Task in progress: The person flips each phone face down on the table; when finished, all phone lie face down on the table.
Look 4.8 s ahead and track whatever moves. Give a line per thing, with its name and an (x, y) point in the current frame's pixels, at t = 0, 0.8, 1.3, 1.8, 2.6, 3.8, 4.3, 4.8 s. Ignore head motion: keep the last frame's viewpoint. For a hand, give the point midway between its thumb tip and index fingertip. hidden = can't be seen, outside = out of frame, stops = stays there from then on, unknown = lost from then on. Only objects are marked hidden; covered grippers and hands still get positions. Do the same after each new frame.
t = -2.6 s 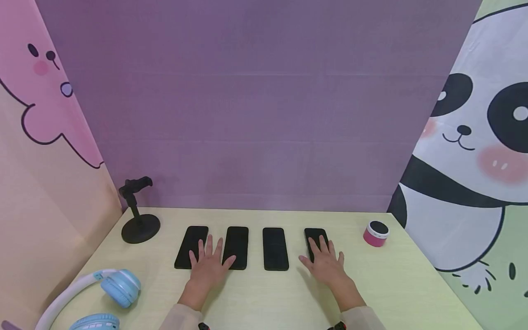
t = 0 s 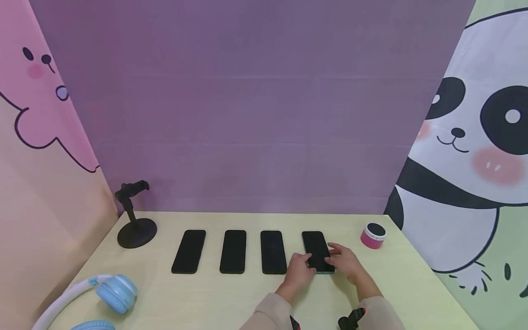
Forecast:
left hand: (321, 257) (322, 258) (324, 256) (328, 247) (327, 243) (317, 250) stops

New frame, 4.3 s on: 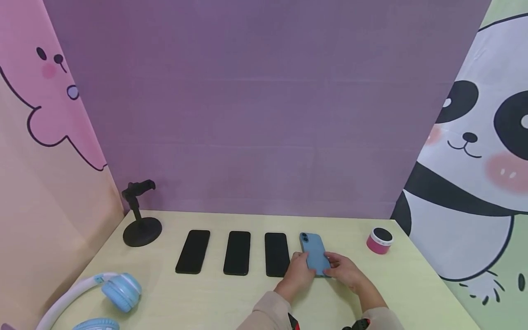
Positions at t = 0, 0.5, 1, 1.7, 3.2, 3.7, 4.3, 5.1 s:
left hand: (321, 256) (320, 258) (319, 259) (288, 248) (281, 255) (286, 251) (289, 244) (285, 241)
right hand: (332, 258) (332, 258) (332, 259) (306, 248) (293, 246) (293, 244) (292, 243) (288, 245)

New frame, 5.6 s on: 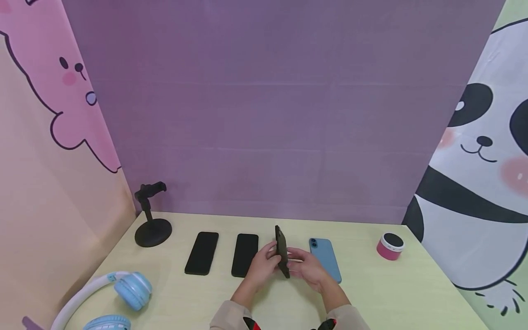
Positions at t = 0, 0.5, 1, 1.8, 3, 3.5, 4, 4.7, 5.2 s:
left hand: (289, 245) (286, 252) (284, 255) (287, 257) (287, 258) (283, 256) (255, 249) (250, 257) (248, 258)
right hand: (295, 253) (298, 256) (297, 260) (298, 259) (299, 259) (299, 255) (275, 252) (264, 259) (264, 258)

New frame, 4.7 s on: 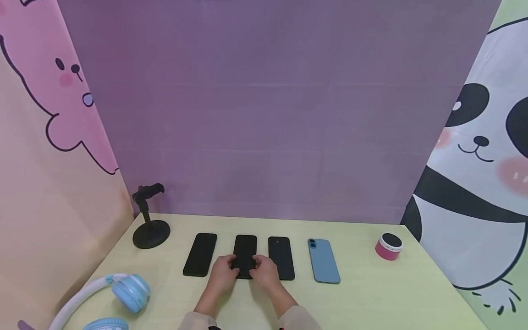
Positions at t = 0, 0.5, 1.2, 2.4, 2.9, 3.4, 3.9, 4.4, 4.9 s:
left hand: (248, 258) (247, 259) (246, 259) (252, 247) (250, 245) (248, 248) (245, 252) (243, 254) (243, 256)
right hand: (262, 260) (263, 259) (261, 253) (256, 247) (254, 249) (256, 253) (257, 256) stops

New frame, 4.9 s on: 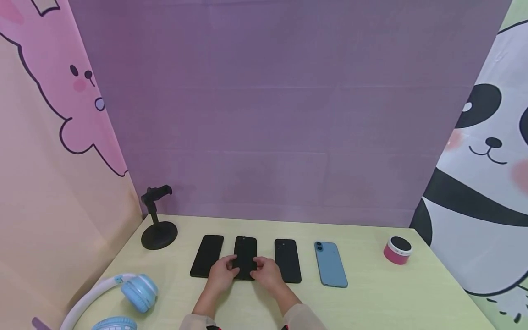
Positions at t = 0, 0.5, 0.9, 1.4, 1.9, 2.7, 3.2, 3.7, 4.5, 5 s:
left hand: (249, 258) (250, 260) (249, 260) (218, 252) (210, 258) (209, 262) (210, 261) (213, 251) (212, 248) (205, 249)
right hand: (262, 262) (262, 261) (262, 260) (241, 257) (226, 261) (225, 259) (221, 252) (218, 250) (215, 252) (217, 256)

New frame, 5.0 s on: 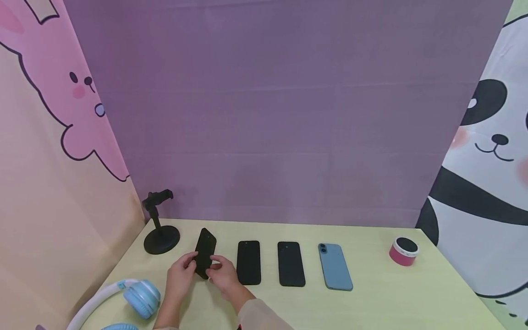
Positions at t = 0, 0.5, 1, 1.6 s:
left hand: (208, 253) (206, 256) (206, 261) (206, 265)

